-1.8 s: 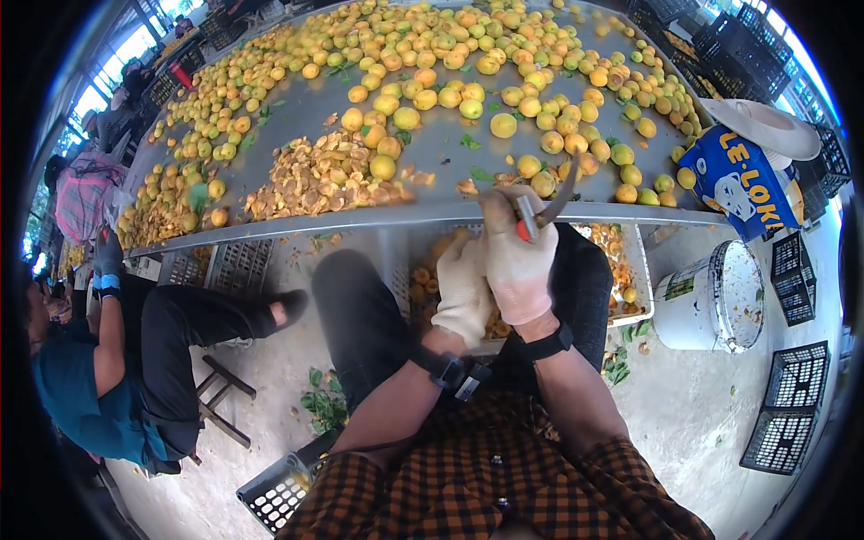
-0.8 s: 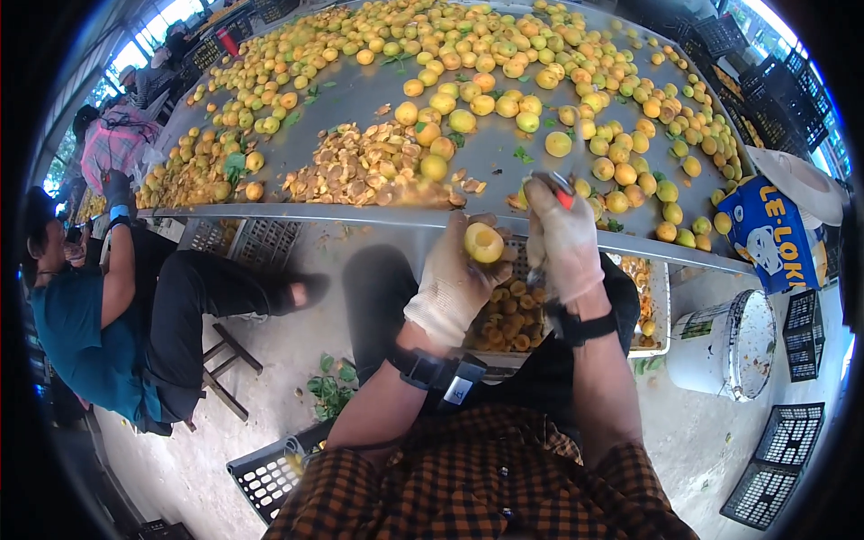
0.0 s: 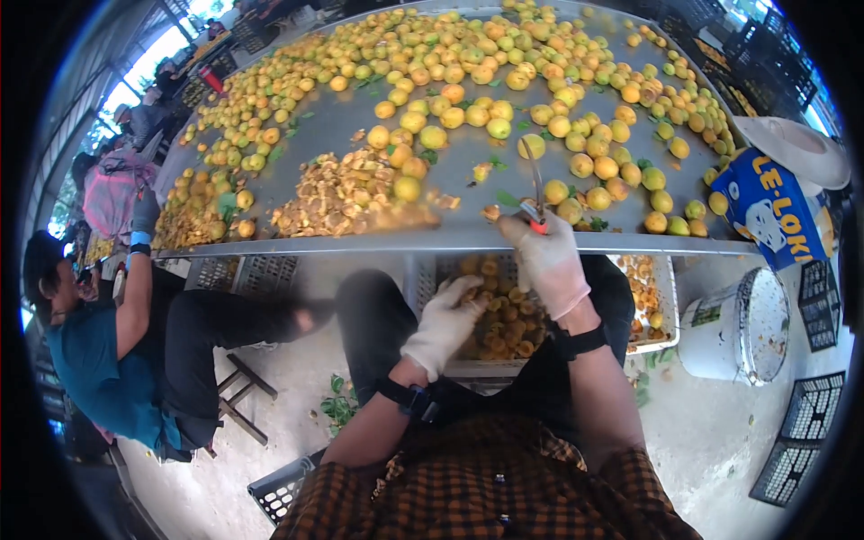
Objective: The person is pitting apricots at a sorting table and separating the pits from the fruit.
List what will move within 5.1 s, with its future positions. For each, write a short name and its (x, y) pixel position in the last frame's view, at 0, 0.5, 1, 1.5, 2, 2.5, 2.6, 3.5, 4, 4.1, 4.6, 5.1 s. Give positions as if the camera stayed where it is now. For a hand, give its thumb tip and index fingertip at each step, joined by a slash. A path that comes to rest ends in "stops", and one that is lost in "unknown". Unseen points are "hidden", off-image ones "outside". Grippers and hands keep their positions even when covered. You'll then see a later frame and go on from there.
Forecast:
red-handled curved pitting knife: (537, 216) (578, 266) (583, 282) (587, 271) (588, 271) (570, 300) (557, 311) (535, 304) (550, 308) (550, 310) (546, 310) (555, 315)
orange apricot: (452, 117) (452, 117) (469, 123) (493, 132) (539, 243) (497, 254) (501, 257) (506, 270) (527, 283) (528, 286) (523, 286) (531, 293)
left hand: (482, 297)/(478, 285) (415, 151)/(416, 143) (459, 113)/(463, 112) (488, 158)/(496, 116) (505, 268)/(501, 207) (469, 249)/(506, 237) (469, 249)/(506, 240) (476, 260)/(523, 258) (490, 273)/(538, 269) (507, 282)/(539, 272) (503, 289)/(526, 267) (522, 303)/(538, 272)
right hand: (505, 223)/(508, 238) (543, 268)/(541, 258) (548, 283)/(544, 277) (552, 267)/(546, 259) (529, 269)/(540, 231) (549, 316)/(560, 281) (541, 328)/(550, 291) (521, 319)/(541, 306) (535, 325)/(548, 299) (538, 330)/(547, 302) (527, 330)/(532, 307) (531, 326)/(525, 313)

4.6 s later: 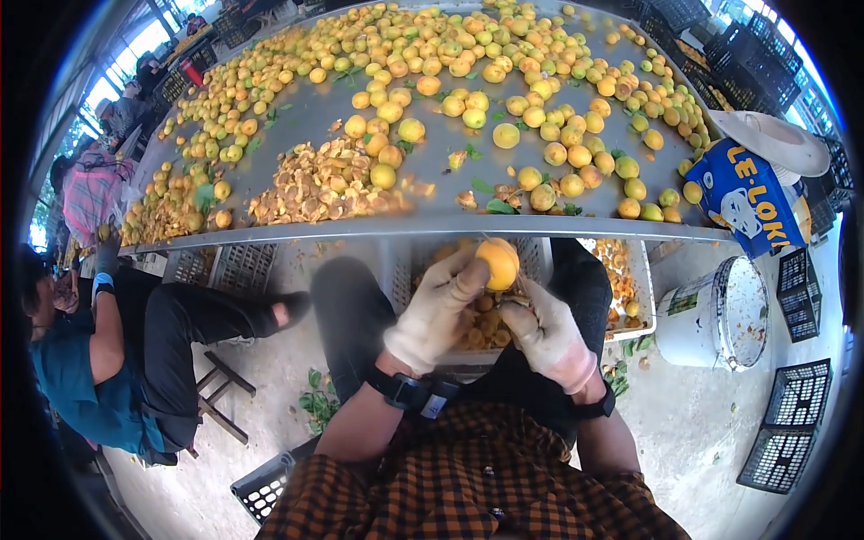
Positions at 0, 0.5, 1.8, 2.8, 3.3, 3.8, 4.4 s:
red-handled curved pitting knife: (520, 292) (529, 296) (619, 240) (595, 241) (593, 276) (615, 239) (602, 233)
orange apricot: (495, 265) (503, 270) (512, 290) (505, 298) (497, 290) (486, 256) (505, 268)
left hand: (476, 267)/(499, 248) (494, 279)/(511, 252) (498, 271)/(525, 281) (507, 284)/(518, 272) (485, 266)/(501, 267) (470, 232)/(490, 240) (484, 239)/(510, 249)
right hand: (502, 311)/(505, 289) (505, 307)/(499, 295) (633, 210)/(589, 195) (583, 212)/(558, 218) (569, 236)/(546, 243) (602, 198)/(579, 197) (594, 195)/(573, 197)

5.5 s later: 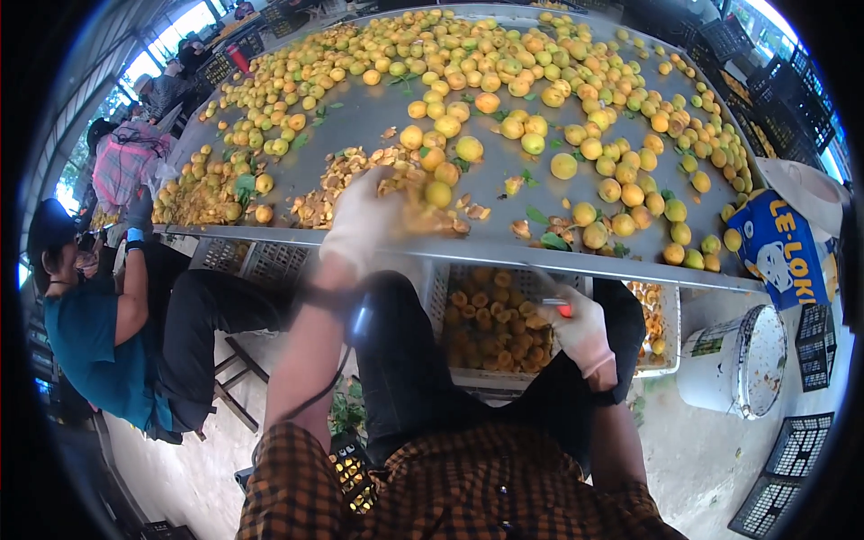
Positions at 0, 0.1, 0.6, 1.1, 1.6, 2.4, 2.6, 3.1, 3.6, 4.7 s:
red-handled curved pitting knife: (563, 306) (577, 305) (579, 320) (567, 294) (588, 334) (577, 324) stops
orange-yellow apricot: (432, 158) (432, 158) (432, 138) (515, 248) (559, 311) (540, 291) (542, 295) (545, 298) (553, 302) (554, 311)
left hand: (396, 192)/(387, 171) (411, 174)/(405, 156) (437, 157)/(444, 130) (486, 228)/(526, 250) (560, 310)/(564, 297) (511, 286)/(547, 268) (516, 289)/(553, 278) (522, 288)/(557, 289) (542, 303)/(564, 285) (553, 323)/(560, 303)
right hand: (539, 308)/(548, 293) (545, 306)/(550, 295) (548, 315)/(550, 306) (552, 314)/(553, 283) (563, 335)/(582, 280) (565, 343)/(575, 319) (555, 342)/(572, 315) (556, 338)/(570, 322) (555, 341)/(562, 331) (558, 344)/(553, 337)

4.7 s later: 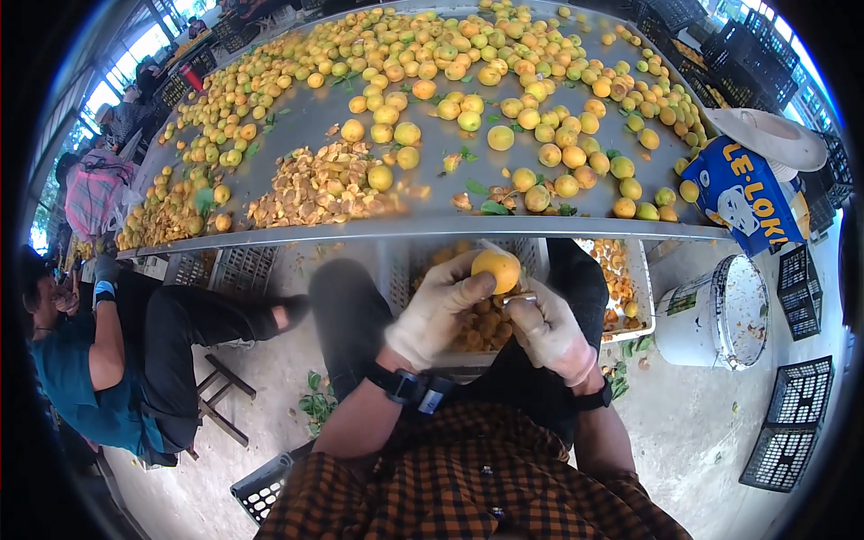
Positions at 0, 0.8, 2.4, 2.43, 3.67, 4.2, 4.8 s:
red-handled curved pitting knife: (524, 292) (567, 281) (563, 256) (562, 257) (588, 245) (519, 253) (503, 252)
orange-yellow apricot: (495, 271) (491, 286) (487, 306) (487, 305) (498, 284) (481, 259) (476, 239)
left hand: (490, 280)/(503, 265) (488, 297)/(504, 271) (485, 263)/(502, 263) (484, 258)/(502, 259) (478, 252)/(504, 269) (494, 277)/(501, 250) (472, 250)/(470, 246)
right hand: (508, 306)/(505, 302) (554, 286)/(542, 295) (523, 224)/(511, 237) (526, 222)/(513, 236) (568, 210)/(552, 218) (499, 243)/(499, 234) (480, 245)/(499, 244)

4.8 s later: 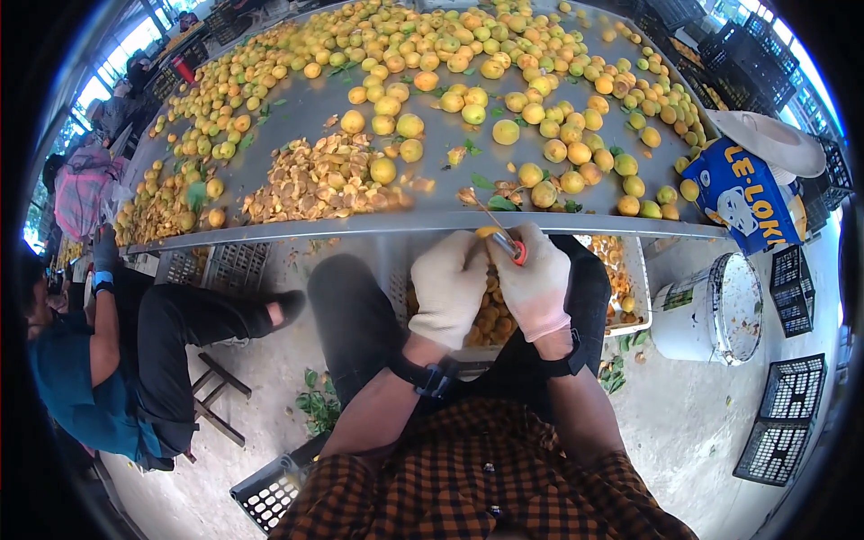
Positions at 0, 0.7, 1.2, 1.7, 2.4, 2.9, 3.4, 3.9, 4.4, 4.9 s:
red-handled curved pitting knife: (513, 248) (594, 235) (678, 296) (631, 261) (544, 260) (519, 272) (519, 275) (522, 277) stops
orange-yellow apricot: (486, 235) (474, 274) hidden hidden hidden hidden hidden hidden hidden hidden
yellow-green apricot: (505, 131) (505, 131) (511, 130) (541, 182) (482, 227) (489, 244) (494, 254) (498, 251) (509, 256) (503, 266)
left hand: (482, 246)/(479, 242) (471, 271)/(466, 254) (507, 141)/(502, 123) (534, 215)/(545, 156) (468, 228)/(486, 215) (467, 241)/(498, 233) (476, 247)/(502, 245) (479, 251)/(504, 242) (502, 263)/(516, 244) (489, 265)/(511, 247)
right hand: (490, 240)/(509, 240) (558, 234)/(559, 239) (669, 299)/(679, 282) (599, 253)/(600, 234) (531, 281)/(538, 250) (506, 288)/(520, 275) (509, 290)/(522, 280) (512, 290)/(518, 284) (510, 288)/(514, 280) (510, 297)/(502, 287)

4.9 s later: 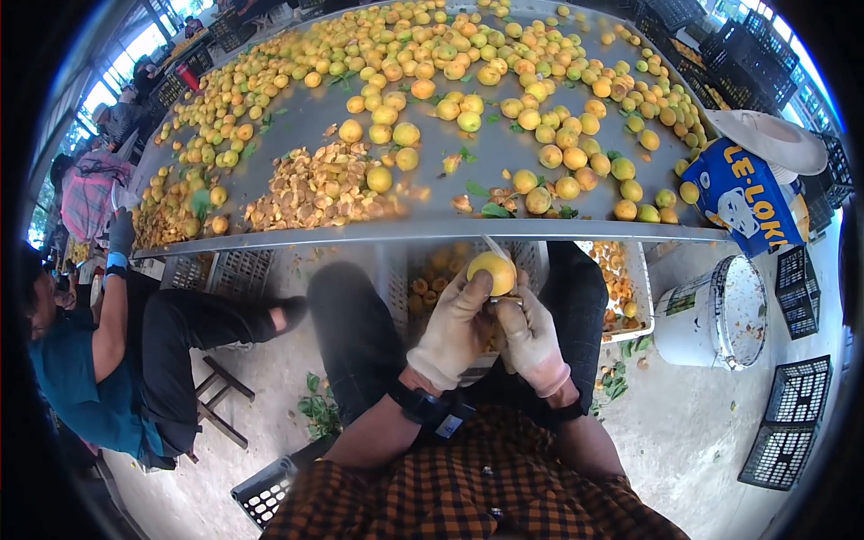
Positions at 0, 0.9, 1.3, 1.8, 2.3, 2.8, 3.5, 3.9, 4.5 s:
red-handled curved pitting knife: (518, 286) (560, 288) (613, 239) (586, 227) (568, 222) (576, 255) (585, 235) (561, 238) (537, 246)
yellow-green apricot: (491, 273) (492, 260) (506, 289) (506, 290) (500, 307) (474, 262) (494, 280) (498, 295) (498, 253)
left hand: (476, 272)/(502, 254) (483, 260)/(500, 239) (485, 258)/(520, 271) (492, 267)/(520, 278) (499, 282)/(524, 284) (463, 240)/(483, 244) (475, 251)/(500, 261) (482, 263)/(508, 283) (490, 289)/(501, 257)
right hand: (500, 303)/(495, 294) (559, 271)/(538, 280) (629, 212)/(599, 198) (616, 204)/(586, 197) (556, 201)/(536, 213) (548, 221)/(530, 230) (570, 195)/(548, 199) (559, 205)/(541, 214) (502, 251)/(499, 255)

